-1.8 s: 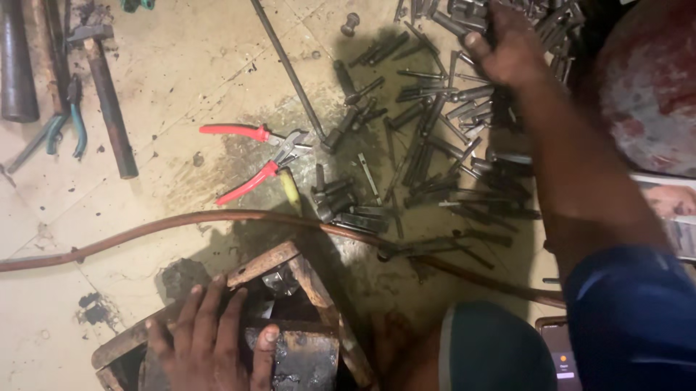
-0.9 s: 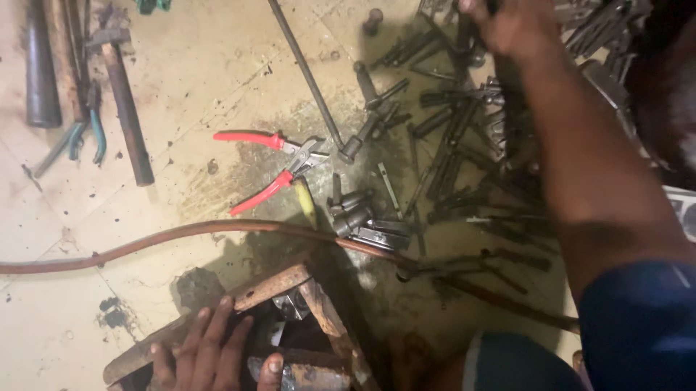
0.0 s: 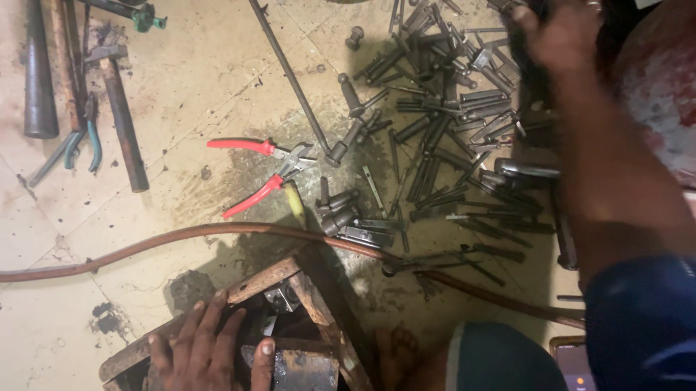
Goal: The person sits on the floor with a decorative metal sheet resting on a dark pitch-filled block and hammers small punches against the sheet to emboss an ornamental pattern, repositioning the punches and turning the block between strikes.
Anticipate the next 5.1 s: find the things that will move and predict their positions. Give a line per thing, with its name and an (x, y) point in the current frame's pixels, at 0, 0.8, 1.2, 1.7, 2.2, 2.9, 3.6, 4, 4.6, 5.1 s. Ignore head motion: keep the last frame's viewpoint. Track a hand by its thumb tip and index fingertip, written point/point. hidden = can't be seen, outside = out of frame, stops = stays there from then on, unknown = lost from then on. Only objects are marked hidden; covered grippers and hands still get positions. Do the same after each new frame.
left hand: (268, 343)/(235, 312) (270, 334)/(239, 306) (277, 338)/(242, 312) (274, 335)/(241, 306) (273, 335)/(239, 307) (273, 331)/(243, 303) (273, 322)/(242, 294) (279, 322)/(247, 295) (275, 320)/(245, 294) (277, 314)/(248, 285)
right hand: (516, 18)/(549, 1) (491, 60)/(490, 44) (425, 40)/(412, 20) (409, 65)/(396, 60) (389, 66)/(382, 40) (456, 74)/(482, 41) (339, 134)/(359, 85) (536, 58)/(561, 29) (434, 191)/(448, 136) (412, 196)/(423, 140)

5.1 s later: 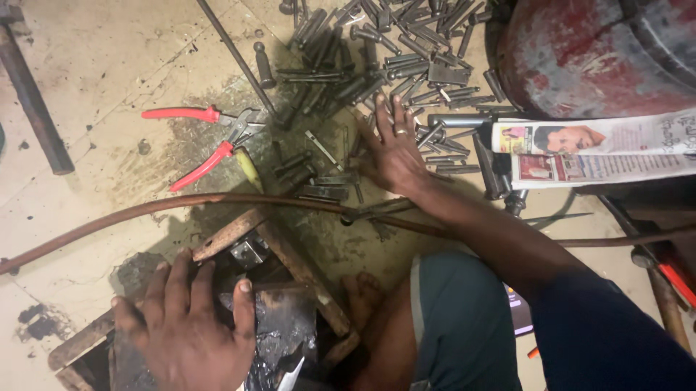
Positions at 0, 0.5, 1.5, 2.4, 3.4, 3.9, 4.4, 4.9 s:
left hand: (241, 283)/(205, 263) (241, 283)/(206, 264) (252, 273)/(215, 259) (258, 269)/(224, 255) (253, 271)/(220, 260) (253, 271)/(221, 261) (244, 273)/(209, 261) (237, 276)/(207, 266)
right hand: (356, 169)/(359, 115) (417, 81)/(437, 47) (440, 275)/(440, 251) (440, 307)/(431, 271) (439, 303)/(430, 279) (436, 305)/(429, 281) (423, 297)/(421, 262) (402, 208)/(398, 158)

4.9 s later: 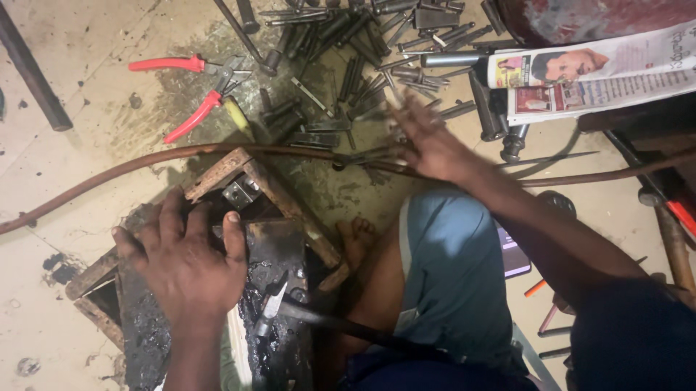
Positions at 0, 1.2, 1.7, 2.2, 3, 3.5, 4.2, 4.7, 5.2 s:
folded newspaper: (600, 76) (610, 70) (632, 92) (629, 86) (597, 104) stops
thick shiny steel cylinder: (452, 60) (452, 60) (452, 60) (452, 60) (443, 62) (439, 94) stops
thick dark steel chisel: (482, 105) (482, 105) (482, 105) (482, 105) (467, 87) (461, 141) (473, 152) stops
left hand: (231, 217)/(204, 210) (234, 215)/(207, 208) (232, 216)/(205, 208) (227, 215)/(200, 214) (226, 218)/(198, 214) (225, 218)/(204, 206) (211, 238)/(195, 227) stops
right hand: (397, 154)/(392, 102) (467, 122)/(473, 80) (515, 126)/(533, 93) (551, 117)/(553, 104) (453, 80)/(467, 50) (473, 143)/(476, 110) (519, 281)/(542, 243) (521, 277)/(543, 240) (521, 283)/(538, 243)

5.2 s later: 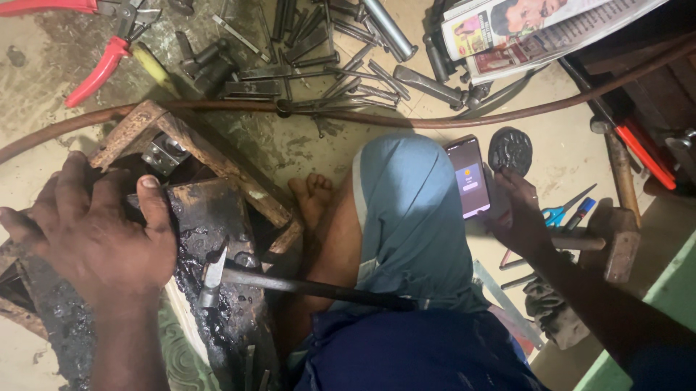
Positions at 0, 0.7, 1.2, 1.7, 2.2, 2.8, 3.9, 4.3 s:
left hand: (140, 208)/(128, 197) (140, 208)/(127, 199) (141, 211)/(130, 200) (140, 209)/(129, 199) (152, 180)/(126, 176) (164, 184)/(137, 177) (168, 175)/(137, 170) (172, 172)/(141, 171)
right hand: (483, 218)/(499, 177) (475, 212)/(491, 173) (471, 210)/(487, 172) (471, 205)/(484, 169) (404, 192)/(402, 149) (353, 180)/(345, 149) (324, 212)/(316, 200) (332, 201)/(312, 185)

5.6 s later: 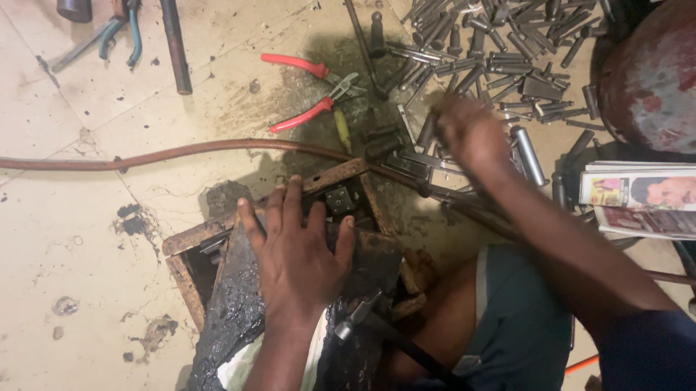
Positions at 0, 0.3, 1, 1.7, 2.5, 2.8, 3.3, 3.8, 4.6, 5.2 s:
dark steel embossing punch: hidden hidden hidden (449, 81) hidden hidden outside outside outside outside
left hand: (347, 221)/(317, 217) (347, 221)/(318, 212) (347, 220)/(318, 210) (347, 219)/(316, 218) (338, 220)/(325, 172) outside outside outside outside outside
right hand: (457, 122)/(446, 115) (450, 67)/(445, 44) (503, 64)/(500, 51) (443, 103)/(450, 99) outside/(428, 383) outside outside (559, 318)/(576, 305) (559, 339)/(580, 332) (580, 329)/(589, 323)

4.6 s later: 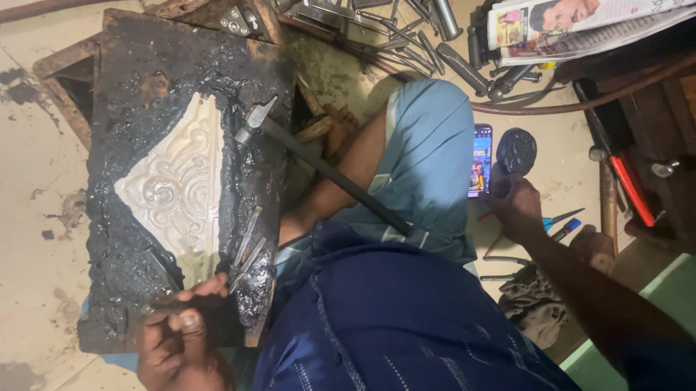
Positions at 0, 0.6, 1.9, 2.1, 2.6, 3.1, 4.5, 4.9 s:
small cross-peen hammer with black handle: (321, 166) (321, 166) (324, 125) (319, 119) (337, 112) (303, 126) (291, 79) (258, 97)
dark steel embossing punch: (190, 303) (167, 312) (116, 224) (142, 195) (128, 217) (159, 229) (160, 111) (160, 113)
left hand: (190, 308)/(186, 298) (176, 308)/(161, 301) (145, 213)/(125, 218) (166, 191)/(146, 195) (144, 209)/(119, 196) (173, 221)/(167, 220) (189, 127)/(164, 123) (195, 119)/(162, 121)
right hand: (479, 196)/(499, 190) (491, 172)/(499, 169) (379, 155)/(367, 138) (382, 164)/(360, 137) (391, 156)/(372, 126) (370, 156)/(336, 116) (369, 125)/(341, 75) (324, 114)/(290, 66)

